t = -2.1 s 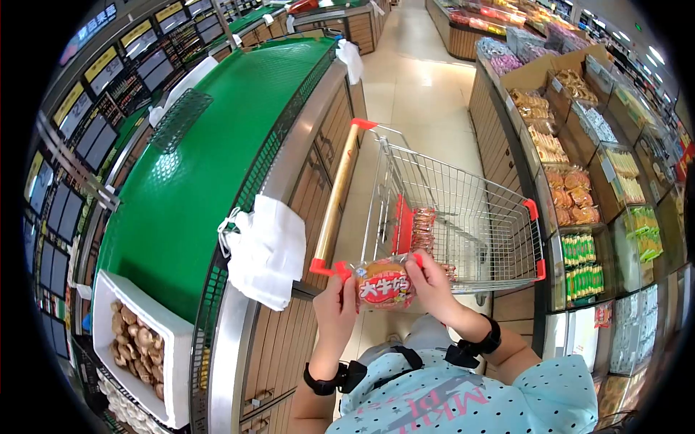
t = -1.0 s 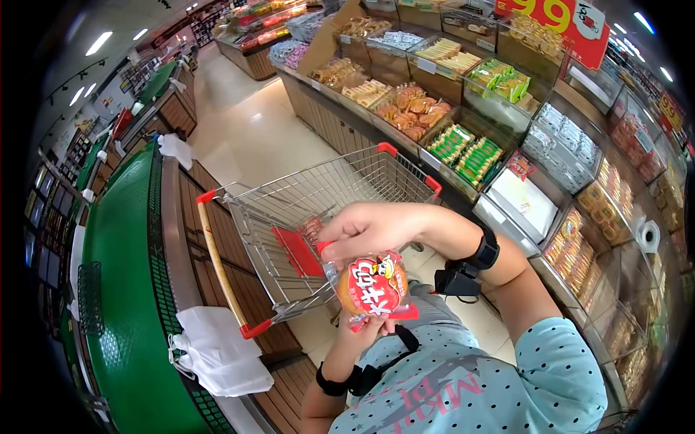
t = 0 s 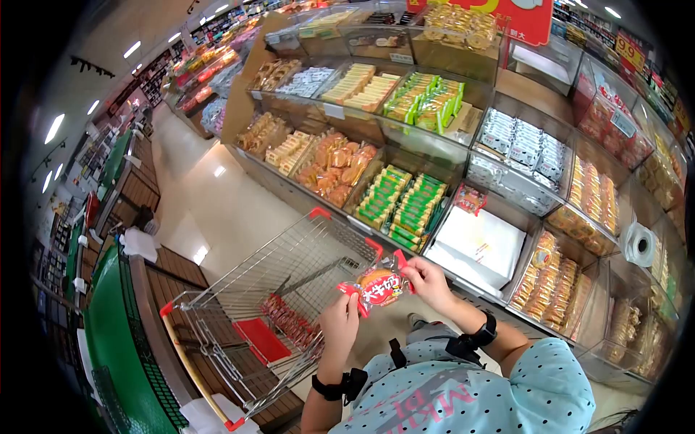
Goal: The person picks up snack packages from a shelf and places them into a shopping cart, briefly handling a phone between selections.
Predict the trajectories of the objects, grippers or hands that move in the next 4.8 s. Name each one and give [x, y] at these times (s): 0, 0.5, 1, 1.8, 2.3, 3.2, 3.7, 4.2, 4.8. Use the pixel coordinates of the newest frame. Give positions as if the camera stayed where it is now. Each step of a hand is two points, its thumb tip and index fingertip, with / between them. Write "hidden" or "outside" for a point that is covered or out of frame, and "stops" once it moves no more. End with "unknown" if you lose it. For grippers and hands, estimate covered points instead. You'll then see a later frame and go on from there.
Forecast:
red wrapped cake packet: [379, 286] [452, 242] [471, 204] [469, 208] stops
red wrapped cake packet: hidden hidden hidden hidden hidden hidden [278, 300] [293, 305] [309, 310]
left hand: [355, 297]/[352, 307] [427, 249]/[427, 251] [395, 276]/[397, 274] [369, 315]/[371, 313] [331, 357]/[333, 355] [279, 368]/[277, 368] unknown
right hand: [404, 270]/[403, 273] [460, 247]/[457, 243] [475, 214]/[479, 215] [470, 217]/[479, 216] [476, 225]/[487, 219] [316, 310]/[319, 310] unknown

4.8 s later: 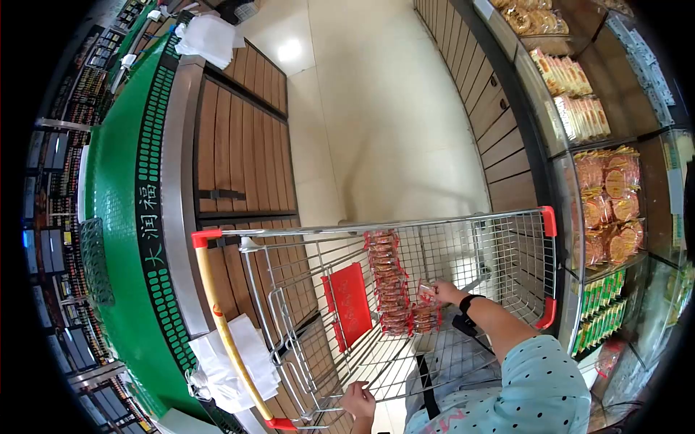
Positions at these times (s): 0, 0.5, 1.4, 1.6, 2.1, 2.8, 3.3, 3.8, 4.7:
red wrapped cake packet: [428, 294] [396, 330] outside outside outside outside outside outside outside
left hand: [363, 391]/[367, 385] [368, 388]/[371, 385] outside outside outside outside outside outside outside
right hand: [431, 296]/[434, 292] [407, 332]/[402, 321] outside outside outside unknown

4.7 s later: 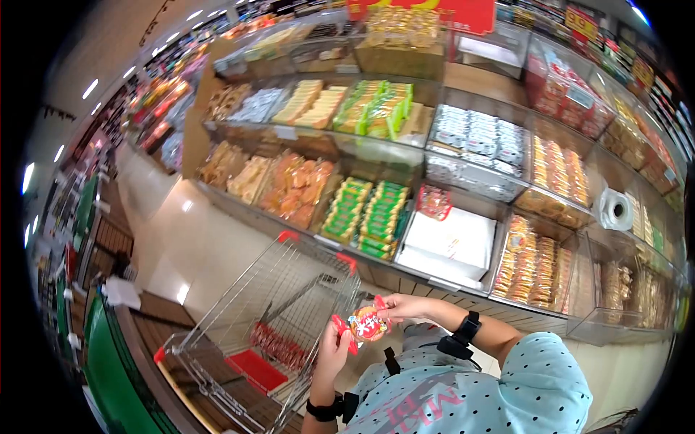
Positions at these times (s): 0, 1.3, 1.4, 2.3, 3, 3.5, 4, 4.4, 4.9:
red wrapped cake packet: [366, 323] [429, 211] stops
red wrapped cake packet: hidden hidden hidden hidden [319, 346] [319, 346] [317, 347] [311, 344] [270, 357]
left hand: [348, 331]/[346, 330] [348, 321]/[347, 318] [349, 323]/[348, 320] [307, 394]/[306, 391] [260, 398]/[259, 395] [268, 393]/[266, 389] stops
right hand: [377, 315]/[372, 314] [439, 213]/[446, 207] [438, 213]/[446, 207] [399, 263]/[402, 255] [294, 336]/[295, 334] [310, 334]/[308, 335] [311, 338]/[307, 339] [301, 332]/[301, 332] [270, 354]/[271, 354]

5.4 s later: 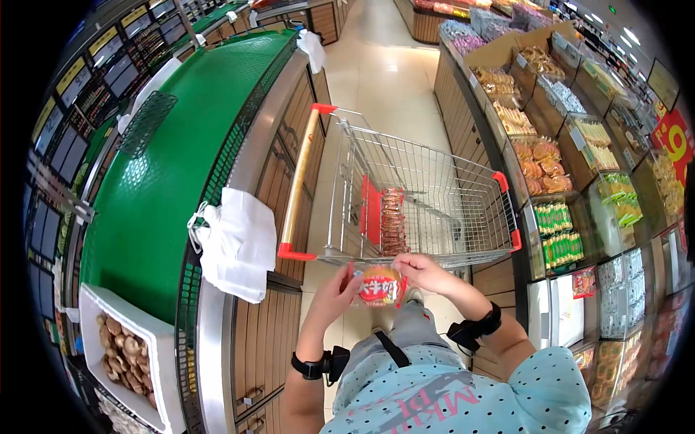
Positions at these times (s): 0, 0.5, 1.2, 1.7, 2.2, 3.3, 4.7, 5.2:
red wrapped cake packet: [378, 286] [378, 294] [450, 299] [449, 294] [468, 309] [571, 261] hidden [580, 285]
left hand: [358, 278]/[358, 279] [344, 301]/[341, 303] [424, 307]/[427, 289] [437, 320]/[439, 296] [457, 331]/[457, 314] [574, 260]/[570, 251] unknown
right hand: [396, 266]/[393, 270] [405, 279]/[407, 287] [490, 284]/[491, 294] [490, 278]/[490, 275] [505, 289]/[500, 289] [589, 263]/[589, 270] unknown

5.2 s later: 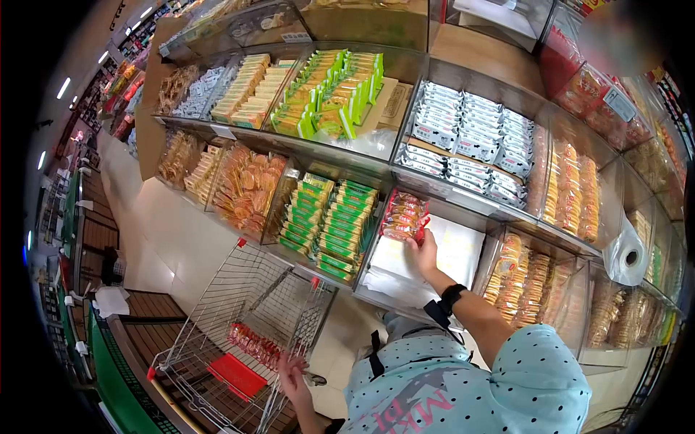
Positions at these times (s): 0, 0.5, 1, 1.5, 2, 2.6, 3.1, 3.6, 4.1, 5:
red wrapped cake packet: hidden hidden hidden [295, 347] [295, 347] [294, 347] [278, 342] [236, 397] outside outside
left hand: [294, 366]/[284, 353] [306, 393]/[296, 382] [301, 431]/[293, 424] [248, 430]/[242, 424] [253, 405]/[252, 402] [253, 403]/[253, 401] [250, 403]/[251, 401] [217, 410]/[222, 405] outside outside
right hand: [410, 238]/[420, 234] [411, 244]/[423, 234] [339, 316]/[334, 308] [267, 363]/[268, 359] [279, 343]/[281, 341] [288, 342]/[289, 341] [272, 338]/[274, 337] [228, 391]/[231, 391] outside outside

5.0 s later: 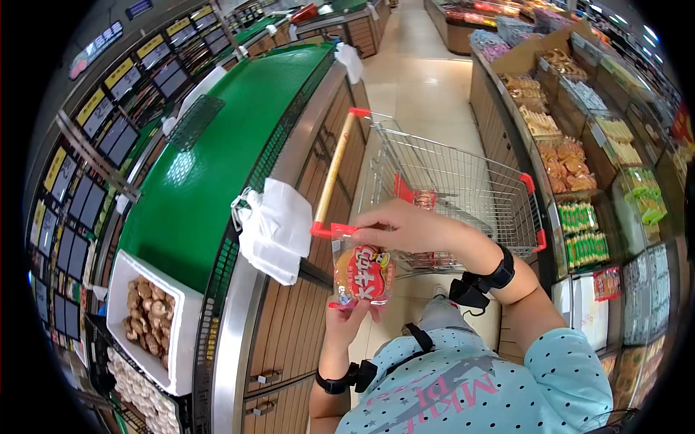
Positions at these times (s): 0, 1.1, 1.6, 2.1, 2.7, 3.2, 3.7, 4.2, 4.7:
red wrapped cake packet: [363, 271] [515, 244] [575, 268] [598, 297] [603, 284] stops
left hand: [359, 297]/[370, 291] [506, 259]/[501, 270] [578, 252]/[572, 256] [600, 277]/[597, 275] [597, 293]/[611, 286] [551, 271]/[554, 268] [467, 278]/[469, 273] [416, 266]/[421, 260] [408, 225]/[410, 219]
right hand: [360, 238]/[367, 239] [547, 216]/[542, 224] [592, 275]/[589, 277] [603, 302]/[604, 303] [606, 291]/[611, 292] [604, 289]/[609, 289] [600, 292]/[610, 290] [551, 281]/[560, 273] [464, 237]/[464, 234]

